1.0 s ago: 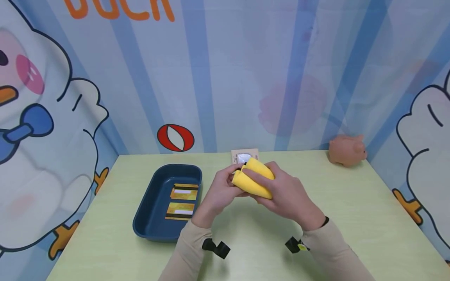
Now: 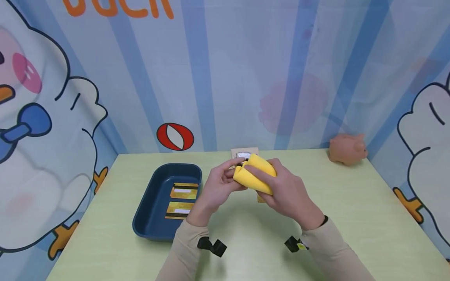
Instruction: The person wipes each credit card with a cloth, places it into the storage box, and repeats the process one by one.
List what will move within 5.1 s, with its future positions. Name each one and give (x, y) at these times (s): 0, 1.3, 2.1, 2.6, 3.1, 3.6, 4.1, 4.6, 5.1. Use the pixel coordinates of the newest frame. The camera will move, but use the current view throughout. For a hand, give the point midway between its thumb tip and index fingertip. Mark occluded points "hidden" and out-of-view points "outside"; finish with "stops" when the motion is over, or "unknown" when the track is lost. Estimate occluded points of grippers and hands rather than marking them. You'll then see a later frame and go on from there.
rolled yellow cloth: (255, 174) (267, 168) (272, 163) (274, 162) (273, 163) (272, 164) (272, 163) (267, 166) (257, 175)
gold credit card: (235, 172) (237, 168) (240, 170) (246, 173) (248, 174) (248, 176) (248, 176) (245, 173) hidden
left hand: (244, 167) (230, 161) (232, 163) (239, 168) (240, 170) (242, 172) (244, 174) (241, 168) (245, 170)
right hand: (249, 177) (260, 170) (264, 165) (266, 164) (265, 165) (265, 165) (264, 166) (260, 168) (251, 176)

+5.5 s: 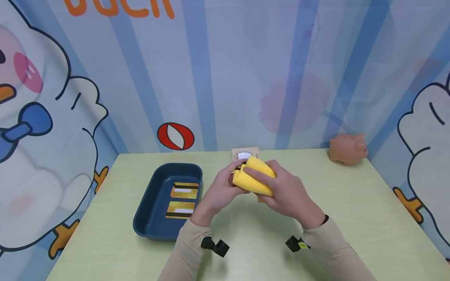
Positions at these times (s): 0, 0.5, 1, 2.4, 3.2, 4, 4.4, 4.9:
rolled yellow cloth: (254, 176) (252, 179) (251, 178) (254, 176) (265, 169) (269, 167) stops
gold credit card: hidden hidden hidden hidden (244, 172) (235, 171) (217, 173) (182, 173)
left hand: (248, 171) (248, 170) (247, 170) (246, 169) (237, 164) (227, 163) (211, 165) (180, 165)
right hand: (248, 180) (243, 182) (242, 181) (248, 179) (258, 172) (263, 169) stops

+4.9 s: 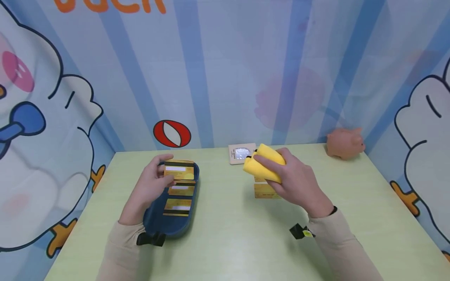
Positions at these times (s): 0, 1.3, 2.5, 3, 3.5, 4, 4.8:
rolled yellow cloth: (265, 164) (264, 163) (267, 162) (272, 160) stops
gold credit card: (179, 171) (181, 188) stops
left hand: (176, 163) (177, 188) (220, 187) (253, 196) (258, 185) stops
right hand: (258, 166) (258, 167) (261, 164) (266, 162) stops

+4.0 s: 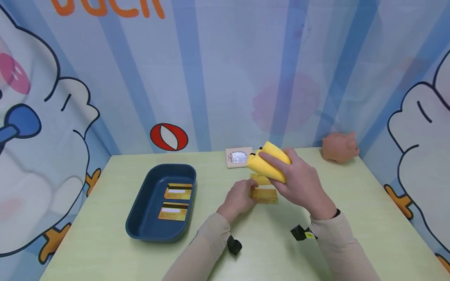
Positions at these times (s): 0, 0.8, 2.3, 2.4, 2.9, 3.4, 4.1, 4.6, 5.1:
rolled yellow cloth: (269, 162) (269, 164) (265, 165) (265, 166) (254, 173) (248, 177) (253, 173) (262, 167) (266, 165)
gold credit card: (264, 196) (263, 197) (248, 182) (247, 180) hidden hidden hidden (237, 169) (234, 166)
left hand: (254, 190) (254, 192) (241, 175) (240, 173) (243, 170) (244, 172) (240, 166) (230, 161) (228, 159)
right hand: (262, 164) (261, 165) (258, 168) (258, 168) (248, 175) (238, 180) (247, 175) (253, 170) (258, 168)

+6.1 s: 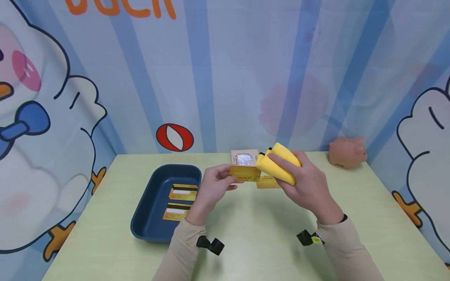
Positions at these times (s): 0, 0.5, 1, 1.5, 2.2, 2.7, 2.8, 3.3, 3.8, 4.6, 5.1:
rolled yellow cloth: (278, 164) (277, 164) (275, 165) (275, 166) (265, 170) (255, 179) (254, 179) (254, 178) (266, 172) (275, 168) (276, 167)
left hand: (237, 168) (240, 171) (239, 170) (243, 170) (246, 169) (251, 173) (251, 173) (250, 171) (242, 166) (237, 163) (235, 166)
right hand: (269, 165) (268, 166) (267, 167) (266, 167) (258, 173) (245, 182) (244, 182) (246, 181) (258, 175) (267, 171) (268, 169)

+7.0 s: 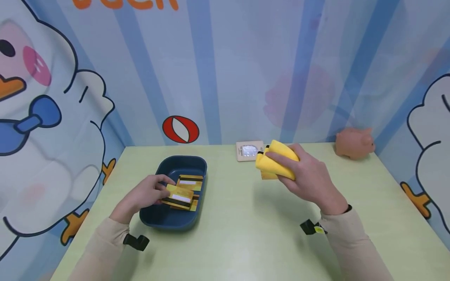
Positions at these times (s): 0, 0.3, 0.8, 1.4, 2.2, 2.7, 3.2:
gold credit card: (178, 197) (183, 200) (183, 205) (178, 213) stops
left hand: (177, 185) (180, 189) (181, 193) (181, 203) (183, 203) (182, 202) (213, 182)

